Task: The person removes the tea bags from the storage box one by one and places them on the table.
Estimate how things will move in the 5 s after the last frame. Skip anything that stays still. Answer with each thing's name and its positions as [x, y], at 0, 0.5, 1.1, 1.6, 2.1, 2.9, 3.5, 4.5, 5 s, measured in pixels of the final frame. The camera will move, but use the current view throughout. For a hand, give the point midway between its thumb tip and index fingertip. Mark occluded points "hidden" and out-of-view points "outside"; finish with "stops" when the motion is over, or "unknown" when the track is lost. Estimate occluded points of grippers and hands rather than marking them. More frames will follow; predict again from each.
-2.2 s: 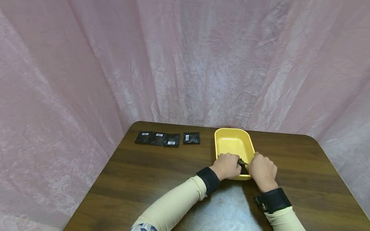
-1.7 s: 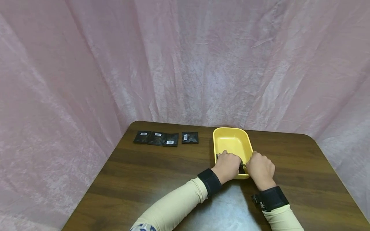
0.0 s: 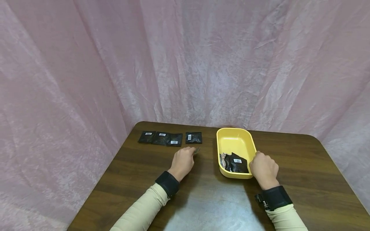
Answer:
left hand: [192, 152] [191, 158] [191, 161] [192, 161] [195, 162] [197, 163] [198, 163] [239, 162] [238, 170]

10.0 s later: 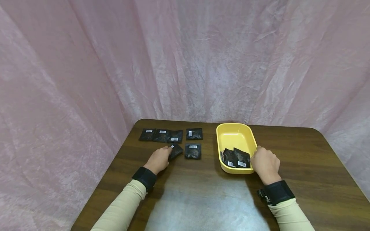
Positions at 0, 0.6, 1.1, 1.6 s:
left hand: [168, 154] [163, 157] [164, 151] [174, 145]

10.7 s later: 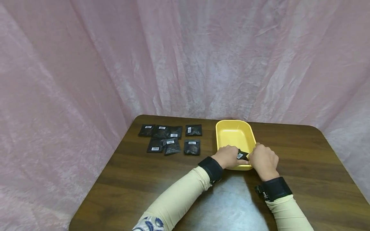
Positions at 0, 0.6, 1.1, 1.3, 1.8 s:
black tea bag packet: [241, 155] [242, 153] [241, 153] [241, 153] [235, 151]
left hand: [239, 162] [234, 158] [232, 158] [232, 158] [232, 151]

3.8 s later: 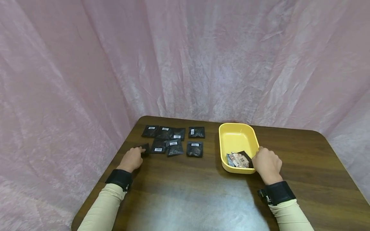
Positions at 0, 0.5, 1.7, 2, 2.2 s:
left hand: [141, 153] [143, 152] [147, 146] [158, 143] [174, 141]

